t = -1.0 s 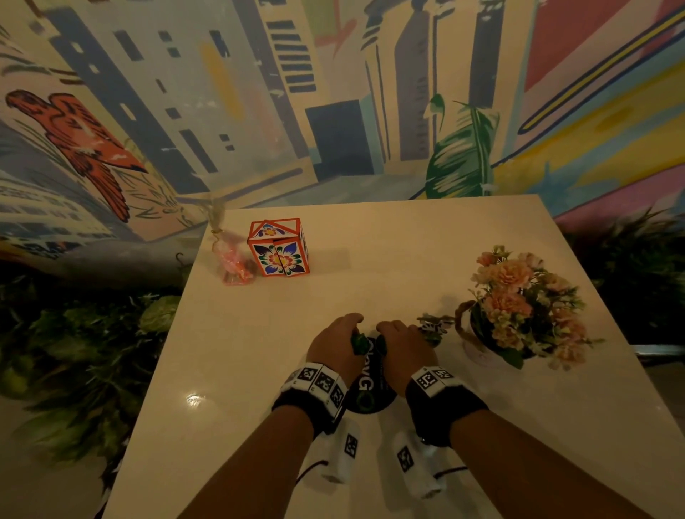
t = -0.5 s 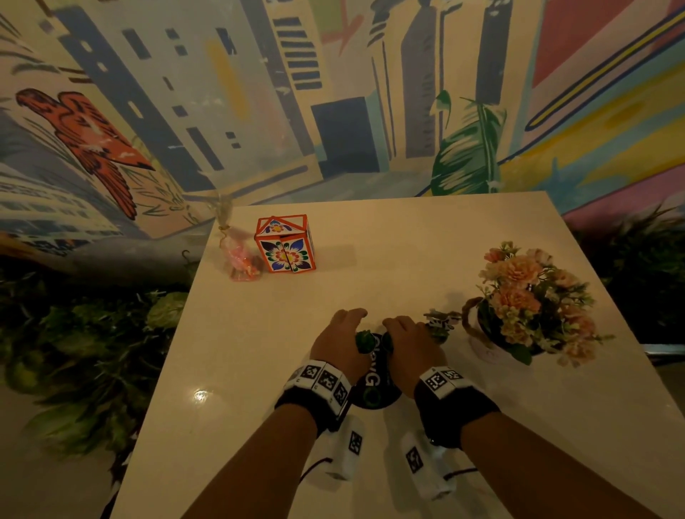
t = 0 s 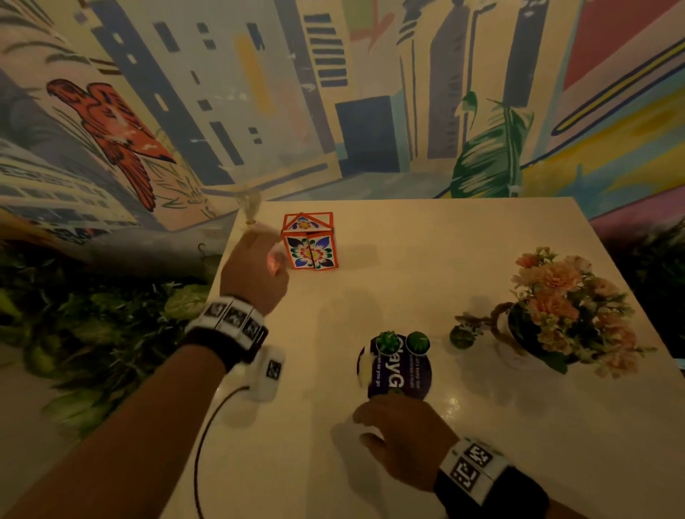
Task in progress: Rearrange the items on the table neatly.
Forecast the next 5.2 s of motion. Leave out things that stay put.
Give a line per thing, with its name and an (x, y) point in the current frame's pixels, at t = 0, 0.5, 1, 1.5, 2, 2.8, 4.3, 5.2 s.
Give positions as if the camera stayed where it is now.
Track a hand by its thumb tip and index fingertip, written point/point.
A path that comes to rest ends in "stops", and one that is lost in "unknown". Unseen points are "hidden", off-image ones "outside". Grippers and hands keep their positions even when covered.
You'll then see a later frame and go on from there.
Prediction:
red patterned house-shaped box: (309, 242) (324, 242) (321, 310) (336, 326) stops
pink cellophane gift bag: (255, 227) (255, 227) (255, 227) (255, 227) (255, 227) (265, 251) (265, 319) (276, 324)
left hand: (282, 267)/(279, 238) (311, 249)/(320, 207) (313, 310)/(329, 279) (334, 329)/(343, 300) (333, 338)/(338, 287) (265, 247)/(236, 224) (274, 320)/(257, 286) (280, 321)/(269, 308)
right hand: (360, 428)/(351, 415) (364, 428)/(357, 405) (384, 353)/(385, 309) (341, 333)/(338, 280) (342, 332)/(342, 297) (343, 329)/(342, 294) (339, 343)/(331, 284) (330, 331)/(328, 293)

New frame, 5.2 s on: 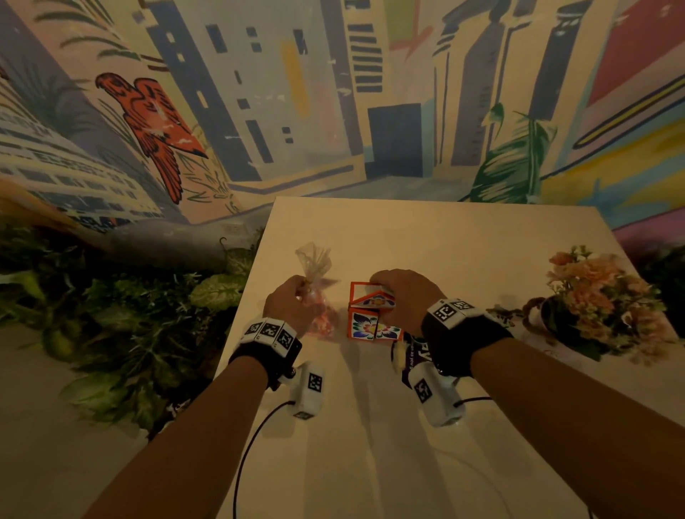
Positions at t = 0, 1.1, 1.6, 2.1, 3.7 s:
pot of peach flowers: (599, 306) (599, 306) (599, 306) (599, 306) (576, 300)
left hand: (321, 305)/(310, 293) (429, 351)/(431, 313) (432, 339)/(433, 319) (457, 340)/(458, 306) (577, 391)/(540, 332)
right hand: (374, 314)/(371, 280) (452, 341)/(443, 318) (450, 334)/(444, 321) (496, 365)/(502, 347) (570, 353)/(580, 321)

